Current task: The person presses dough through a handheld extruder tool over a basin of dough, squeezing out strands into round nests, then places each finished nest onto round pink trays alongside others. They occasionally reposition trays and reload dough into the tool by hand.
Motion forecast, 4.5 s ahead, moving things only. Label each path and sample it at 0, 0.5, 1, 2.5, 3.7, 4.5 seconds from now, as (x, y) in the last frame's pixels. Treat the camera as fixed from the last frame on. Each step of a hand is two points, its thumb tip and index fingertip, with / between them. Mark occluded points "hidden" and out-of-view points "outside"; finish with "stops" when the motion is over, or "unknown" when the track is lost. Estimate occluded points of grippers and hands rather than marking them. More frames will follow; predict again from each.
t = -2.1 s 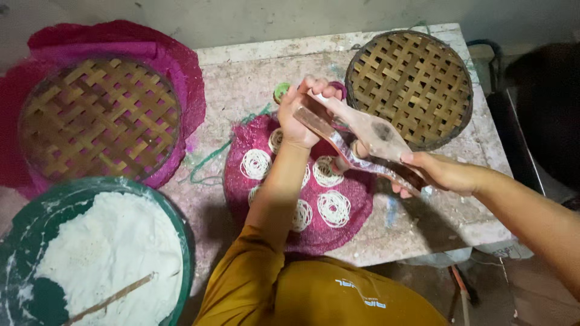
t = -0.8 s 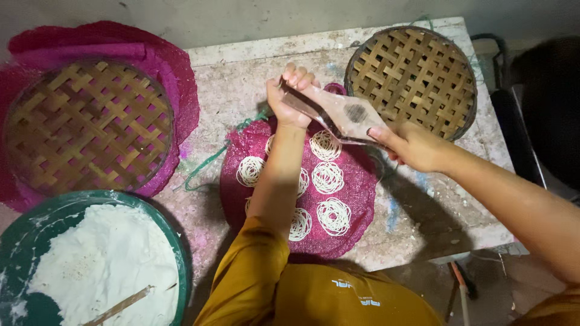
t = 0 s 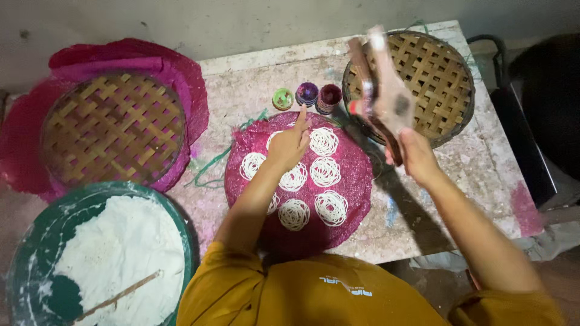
wooden dough press: (388, 98) (430, 226) (395, 239) stops
small pink cup: (330, 96) (330, 96) (330, 96) (317, 94) (223, 150) (218, 154)
left hand: (308, 131)/(300, 105) (224, 220)/(210, 206) (253, 257)/(260, 250) (201, 242)/(199, 231) (161, 279)/(178, 252) (165, 284)/(186, 254)
right hand: (408, 130)/(390, 145) (431, 253)/(461, 255) (372, 181)/(383, 163) (297, 110)/(305, 79) (212, 178)/(192, 151) (257, 300)/(240, 264)

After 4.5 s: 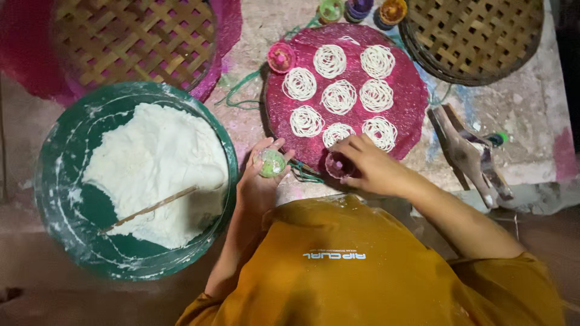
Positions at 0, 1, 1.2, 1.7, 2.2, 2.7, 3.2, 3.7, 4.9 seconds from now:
pink lined tray with eight dough nests: (343, 101) (343, 101) (343, 101) (343, 101) (343, 101) (343, 101) (343, 101) (343, 101) outside
small pink cup: (281, 57) (281, 57) (281, 57) (281, 57) (281, 57) (281, 57) (281, 57) (281, 57) outside
small dark maroon cup: (339, 164) (342, 162) (342, 162) (342, 162) (342, 162) (342, 162) (342, 162) (342, 162) outside
small green cup: (270, 163) (414, 93) (414, 90) (414, 90) (414, 90) (414, 90) (414, 90) (414, 90) outside
round woven bamboo tray: (473, 23) (473, 23) (473, 23) outside outside (138, 6) (140, 20) stops
round woven bamboo tray: hidden hidden hidden outside outside (116, 14) hidden hidden hidden
dark round lattice rack: hidden hidden hidden hidden (537, 3) (537, 3) (537, 3) outside (524, 117)
left hand: (257, 161)/(269, 141) (278, 155)/(276, 142) (272, 153)/(275, 142) (305, 153)/(299, 131) (289, 152)/(290, 134) (260, 162)/(267, 145) (270, 132)/(279, 122) (296, 138)/(298, 125) outside
right hand: (343, 184)/(329, 149) (445, 88)/(447, 77) (487, 78)/(494, 66) (579, 10)/(567, 21) outside (167, 4)/outside (497, 117)/(487, 108) (552, 24)/(534, 31) outside

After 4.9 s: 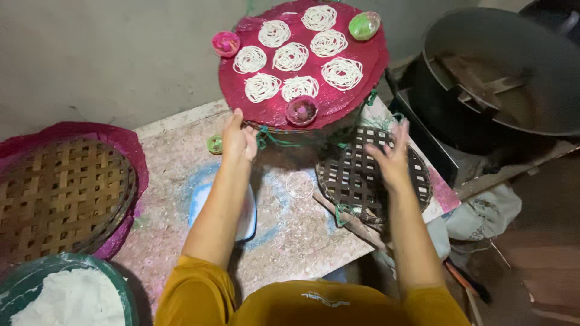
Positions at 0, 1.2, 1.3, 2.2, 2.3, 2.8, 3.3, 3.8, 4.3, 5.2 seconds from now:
pink lined tray with eight dough nests: (299, 63) (331, 105) (331, 106) (331, 114) (324, 112) (319, 124) stops
small pink cup: (226, 43) (280, 101) (281, 100) (285, 114) (280, 113) (271, 126) stops
small dark maroon cup: (301, 110) (353, 125) (354, 124) (356, 141) (353, 143) (346, 152) stops
small green cup: (364, 25) (360, 80) (360, 80) (360, 87) (355, 86) (353, 89) (351, 93) stops
dark round lattice rack: (372, 177) (372, 177) (373, 174) (462, 220) (414, 177) (125, 183) outside hidden hidden hidden
left hand: (237, 105)/(245, 99) (308, 127)/(305, 122) (310, 127)/(307, 122) (311, 131)/(321, 125) (280, 146)/(296, 140) (9, 310)/(25, 285) outside outside (222, 149)/(221, 136) (244, 103)/(247, 101)
right hand: (363, 144)/(408, 112) (427, 178)/(454, 167) (422, 193)/(440, 197) (546, 255)/(554, 233) (474, 225)/(481, 202) (203, 181)/(191, 160) (176, 198)/(175, 187) (311, 167)/(313, 162) (313, 163)/(313, 164) (406, 162)/(411, 162)

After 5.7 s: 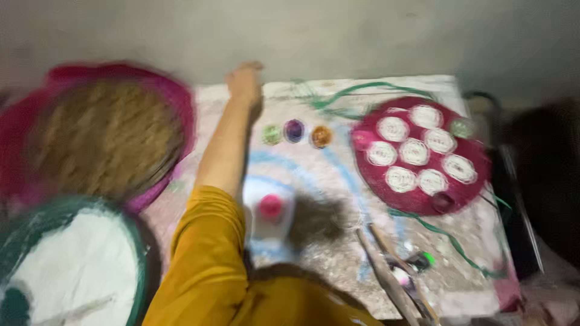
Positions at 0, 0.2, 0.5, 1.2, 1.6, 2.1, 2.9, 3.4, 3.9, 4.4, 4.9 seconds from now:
wooden dough press: (394, 276) (394, 276) (394, 276) (394, 276) (394, 276) (394, 276) (394, 276) (399, 286) (401, 249) (241, 259) (234, 247)
round woven bamboo tray: (107, 140) (104, 132) (106, 134) (248, 214) (245, 232) stops
round woven bamboo tray: hidden hidden hidden (72, 153) (72, 153) (32, 149) (13, 194) stops
round pink mesh liner: hidden hidden hidden hidden hidden (110, 104) (127, 125) (249, 217) (241, 230) stops
left hand: (259, 81)/(259, 62) (184, 143)/(160, 118) (152, 157)/(140, 134) (231, 282)/(256, 276) (171, 188)/(173, 184) (138, 180)/(123, 169) (108, 159)/(118, 149) (262, 286)/(273, 273) (255, 303)/(259, 264) (136, 235)/(160, 241) (140, 230)/(160, 239)
right hand: (538, 283)/(544, 280) (493, 221)/(499, 219) (449, 236)/(453, 232) (323, 235)/(343, 209) (308, 244)/(324, 221) (339, 250)/(346, 238) (347, 246)/(353, 234) (385, 309)/(425, 283) (378, 301)/(390, 281) (259, 271)/(281, 298) (242, 271)/(274, 283)

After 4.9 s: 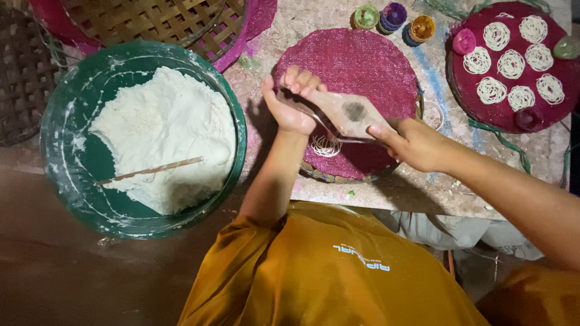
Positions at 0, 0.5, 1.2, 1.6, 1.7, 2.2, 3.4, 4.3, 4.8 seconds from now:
wooden dough press: (346, 116) (354, 107) (377, 84) (316, 79) (305, 76) (299, 67) (377, 25) (372, 191) (390, 226)
round woven bamboo tray: (349, 107) (349, 107) (349, 107) (349, 107) (349, 107) (349, 107) (348, 102) (329, 87) (329, 87)
round pink mesh liner: (347, 100) (347, 100) (347, 100) (347, 100) (347, 100) (347, 100) (348, 100) (326, 87) (326, 87)
left hand: (266, 75)/(286, 88) (271, 67)/(292, 76) (307, 131)/(306, 104) (221, 50)/(252, 59) (213, 52)/(244, 61) (211, 51)/(239, 60) (277, 95)/(264, 72) (354, 185)/(359, 169) (303, 178)/(320, 188)
right hand: (371, 129)/(388, 152) (377, 120)/(392, 141) (390, 106)/(390, 118) (349, 91)/(362, 111) (338, 88)/(350, 100) (330, 79)/(343, 91) (388, 58)/(382, 80) (382, 209)/(373, 177) (408, 239)/(401, 212)

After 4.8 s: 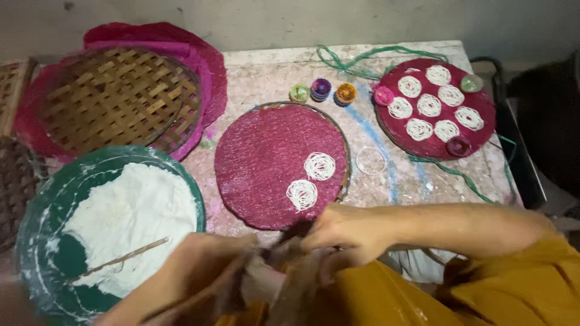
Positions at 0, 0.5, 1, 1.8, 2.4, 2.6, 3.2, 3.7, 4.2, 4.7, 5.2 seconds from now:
wooden dough press: (272, 276) (253, 184) (207, 195) (100, 228) (19, 271) outside (10, 285) (81, 241) (68, 244) (57, 251) (59, 241)
thin white ring: (371, 160) (371, 160) (371, 164) (260, 168) stops
wooden dough stick: (120, 260) (120, 260) (120, 260) (120, 260) (115, 241) (114, 235) (151, 240) (114, 216) (85, 222) (62, 225) (76, 241)
left hand: (234, 243)/(256, 249) (250, 214)/(257, 219) (224, 210)/(222, 202) (123, 212)/(90, 208) (46, 252)/outside (13, 272)/outside (26, 268)/outside (100, 242)/(58, 230) (94, 250)/(59, 232) (86, 245)/(43, 228) (81, 244)/(37, 226)
right hand: (328, 283)/(324, 258) (313, 129)/(302, 120) (369, 172)/(370, 169) (134, 212)/(111, 191) (40, 256)/outside (100, 251)/(91, 239) (144, 251)/(131, 250) (106, 229)/(107, 218) (76, 211)/(66, 212) (45, 223)/(34, 222) (59, 241)/(49, 237)

